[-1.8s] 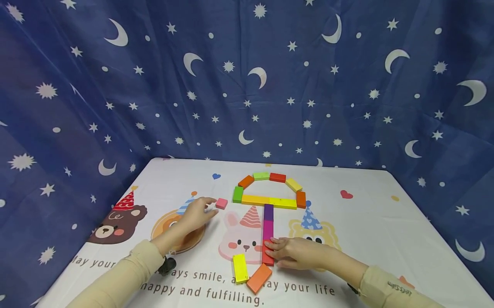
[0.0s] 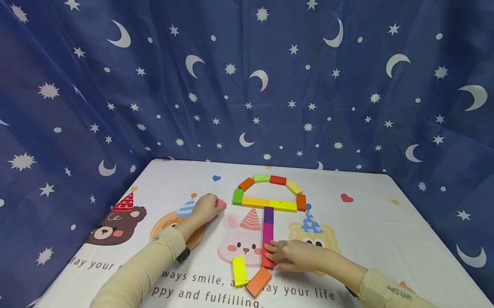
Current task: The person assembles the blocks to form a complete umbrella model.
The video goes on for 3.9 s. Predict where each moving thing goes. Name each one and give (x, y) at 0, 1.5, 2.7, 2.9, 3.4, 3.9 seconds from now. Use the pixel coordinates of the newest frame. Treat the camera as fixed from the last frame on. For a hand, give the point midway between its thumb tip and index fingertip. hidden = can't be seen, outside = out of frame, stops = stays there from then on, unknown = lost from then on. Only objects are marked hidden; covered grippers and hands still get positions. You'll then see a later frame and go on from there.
small pink cube block: (221, 204) (228, 225) (240, 249) stops
left hand: (221, 208) (229, 226) (242, 250) stops

